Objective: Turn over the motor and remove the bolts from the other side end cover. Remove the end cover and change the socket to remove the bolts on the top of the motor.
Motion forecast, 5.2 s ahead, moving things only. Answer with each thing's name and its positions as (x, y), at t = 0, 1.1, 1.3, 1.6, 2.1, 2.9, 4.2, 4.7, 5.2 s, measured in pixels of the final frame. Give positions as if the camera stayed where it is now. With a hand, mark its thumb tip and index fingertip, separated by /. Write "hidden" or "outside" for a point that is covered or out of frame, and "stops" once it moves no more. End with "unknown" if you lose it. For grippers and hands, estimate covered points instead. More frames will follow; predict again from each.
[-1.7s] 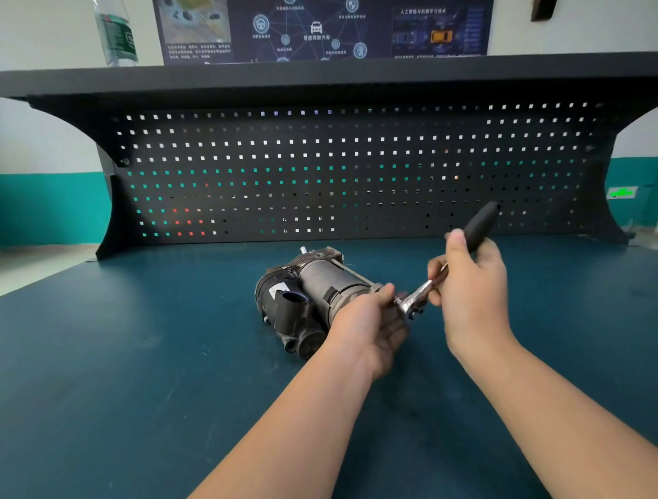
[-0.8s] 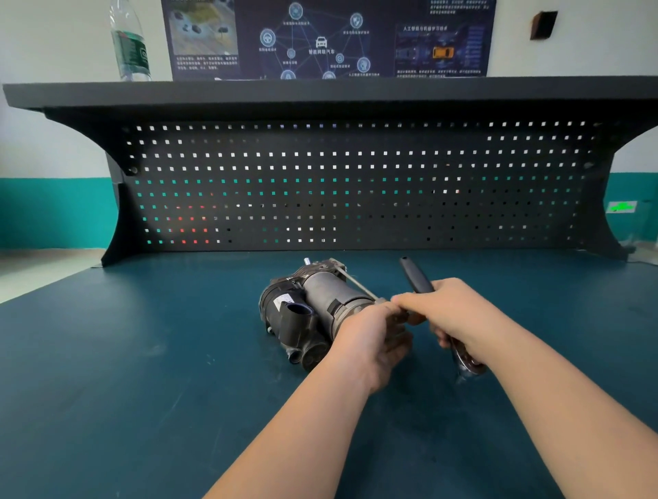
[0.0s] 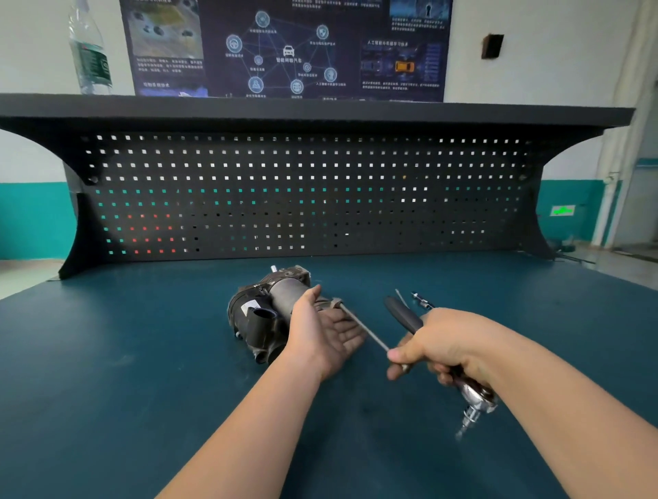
grey and black compressor motor: (273, 309) (274, 313) (275, 313) (275, 311) (275, 311) (295, 306) (287, 308) (288, 315) (292, 310)
black-handled ratchet wrench: (437, 352) (418, 298) (411, 297) (424, 321) (418, 331) (403, 328) (403, 328) (409, 328) (413, 278)
long steel bolt: (371, 334) (389, 304) stops
round metal end cover: (325, 309) (329, 310) (330, 310) (331, 311) (330, 310) (319, 335) (362, 296) stops
chrome bit socket: (469, 420) (438, 326) hidden hidden hidden hidden hidden hidden hidden
left hand: (324, 286)/(358, 314) (327, 295)/(362, 310) (328, 295)/(363, 309) (326, 294)/(362, 311) (309, 287)/(354, 314) (285, 296)/(293, 299) (244, 269)/(266, 275) (241, 280)/(251, 277) (288, 297)/(275, 300)
right hand: (382, 362)/(393, 379) (392, 286)/(410, 298) (409, 306)/(416, 296) (409, 320)/(414, 316) (381, 320)/(386, 298) (301, 303)/(330, 323) (352, 272)/(374, 272) (403, 328)/(397, 321) (411, 274)/(409, 271)

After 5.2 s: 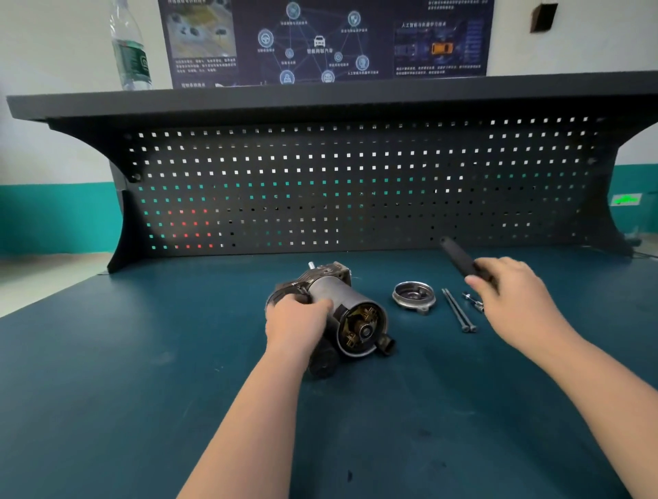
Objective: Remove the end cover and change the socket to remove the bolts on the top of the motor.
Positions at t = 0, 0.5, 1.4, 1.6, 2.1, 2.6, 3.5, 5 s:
grey and black compressor motor: (333, 312) (335, 311) (329, 310) (331, 309) (326, 311) (313, 319) (319, 323) (310, 314)
black-handled ratchet wrench: (479, 280) (435, 317) (427, 336) (427, 336) (427, 336) (427, 336) (427, 336) (535, 297)
left hand: (329, 298)/(315, 299) (326, 312)/(303, 301) (280, 297)/(286, 315) (280, 297)/(281, 309) (259, 277)/(267, 294) (250, 228)/(273, 225) (297, 245)/(278, 246) (487, 302)/(486, 317)
right hand: (470, 274)/(467, 269) (417, 309)/(429, 307) (337, 397)/(325, 326) (343, 384)/(323, 313) (323, 360)/(327, 294) (334, 298)/(351, 278) (379, 271)/(367, 266) (514, 271)/(500, 289)

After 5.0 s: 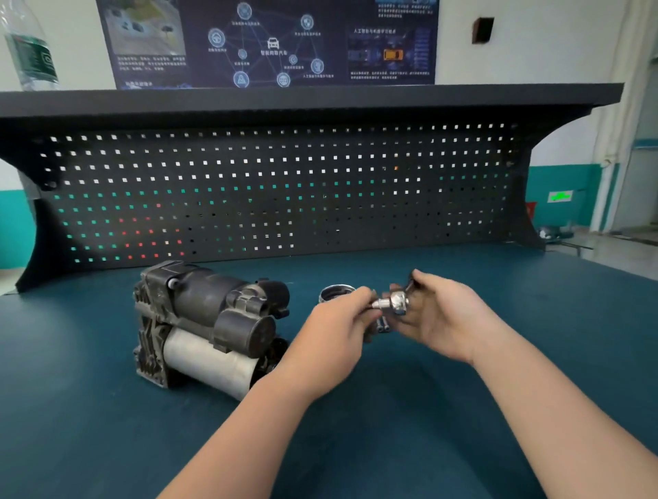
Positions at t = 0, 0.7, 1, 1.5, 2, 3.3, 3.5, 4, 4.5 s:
black-handled ratchet wrench: (403, 298) (401, 353) (454, 311) (448, 323) (448, 324) (406, 342) (407, 339) (420, 348) (402, 357)
chrome bit socket: (378, 303) (357, 301) (349, 314) (337, 333) hidden hidden hidden hidden hidden
chrome extension bar: (401, 306) (401, 306) (401, 306) (401, 306) (406, 277) (355, 295) (354, 295) (363, 305) (355, 305)
left hand: (375, 304)/(374, 319) (366, 300)/(373, 301) (347, 297)/(357, 308) (341, 318)/(340, 321) (344, 327)/(353, 319) (357, 295)/(361, 295) (357, 295)/(361, 295) (365, 301)/(374, 288) (362, 301)/(356, 306)
right hand: (411, 272)/(395, 290) (372, 293)/(367, 315) (437, 245)/(438, 262) (412, 314)/(420, 308) (420, 290)/(421, 287) (380, 283)/(353, 274) (383, 281)/(362, 272) (387, 297)/(362, 294) (373, 297)/(353, 289)

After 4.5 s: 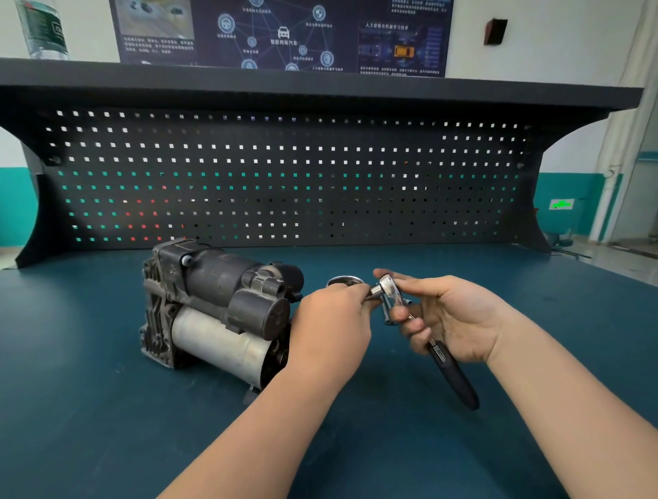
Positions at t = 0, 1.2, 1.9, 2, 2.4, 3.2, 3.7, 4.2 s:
black-handled ratchet wrench: (430, 343) (500, 313) (491, 333) (494, 335) (506, 320) (485, 332) (477, 324) (294, 394)
chrome bit socket: hidden (381, 295) (364, 285) (362, 280) (364, 281) (359, 281) (374, 231) (206, 250)
chrome extension bar: (370, 293) (428, 276) (418, 275) (418, 272) (418, 267) (411, 275) (420, 237) (239, 269)
left hand: (377, 289)/(369, 295) (377, 302)/(395, 289) (360, 290)/(373, 286) (359, 287)/(373, 282) (362, 284)/(367, 273) (369, 281)/(373, 277) (393, 230)/(395, 231) (271, 257)/(295, 259)
right hand: (390, 286)/(369, 277) (449, 250)/(475, 268) (464, 248)/(452, 291) (468, 249)/(450, 288) (472, 239)/(458, 274) (434, 266)/(458, 287) (450, 231)/(465, 266) (297, 276)/(296, 300)

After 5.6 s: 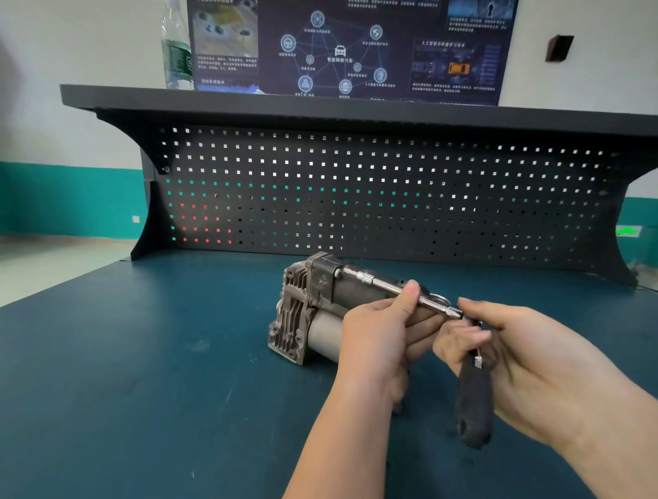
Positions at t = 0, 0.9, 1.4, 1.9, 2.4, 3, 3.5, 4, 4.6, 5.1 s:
black-handled ratchet wrench: (476, 370) (468, 385) (461, 358) (451, 366) (466, 341) (467, 372) (475, 324) (494, 259) (492, 234) (476, 287)
chrome extension bar: (413, 295) (410, 297) (407, 296) (408, 296) (448, 295) (409, 290) (396, 314) (408, 302) (412, 295) (402, 307)
left hand: (423, 287)/(434, 301) (415, 286)/(428, 304) (410, 285)/(422, 309) (406, 283)/(416, 308) (434, 292)/(427, 291) (399, 303)/(403, 295) (437, 317)/(435, 326) (436, 305)/(443, 322) (431, 297)/(440, 307) (435, 309)/(448, 318)
right hand: (448, 294)/(445, 294) (444, 301)/(446, 309) (465, 308)/(465, 320) (418, 349)/(409, 406) (441, 304)/(455, 356) (444, 378)/(446, 353) (477, 332)/(466, 292) (480, 227)/(496, 222) (467, 223)/(476, 191) (479, 253)/(481, 268)

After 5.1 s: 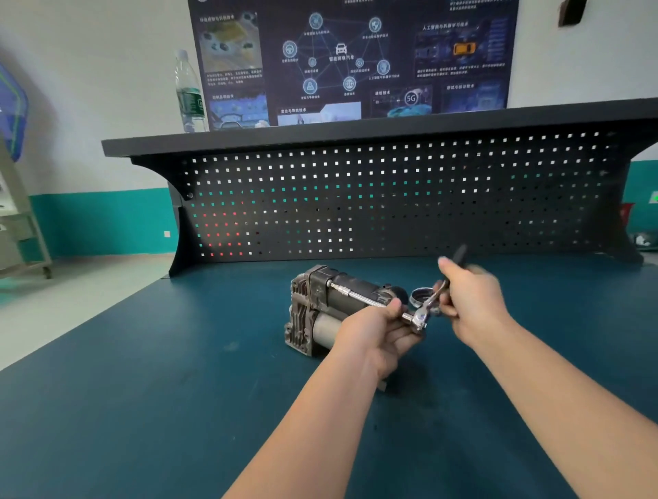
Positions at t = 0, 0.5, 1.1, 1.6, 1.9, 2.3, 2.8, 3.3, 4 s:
black-handled ratchet wrench: (440, 286) (437, 303) (440, 308) (445, 280) (442, 269) (441, 305) (441, 299) (442, 286) (441, 313)
right hand: (441, 258)/(442, 271) (444, 276)/(446, 286) (442, 282)/(448, 290) (444, 251)/(450, 260) (436, 239)/(443, 250) (440, 279)/(443, 290) (443, 272)/(444, 283) (444, 255)/(445, 269) (444, 288)/(441, 298)

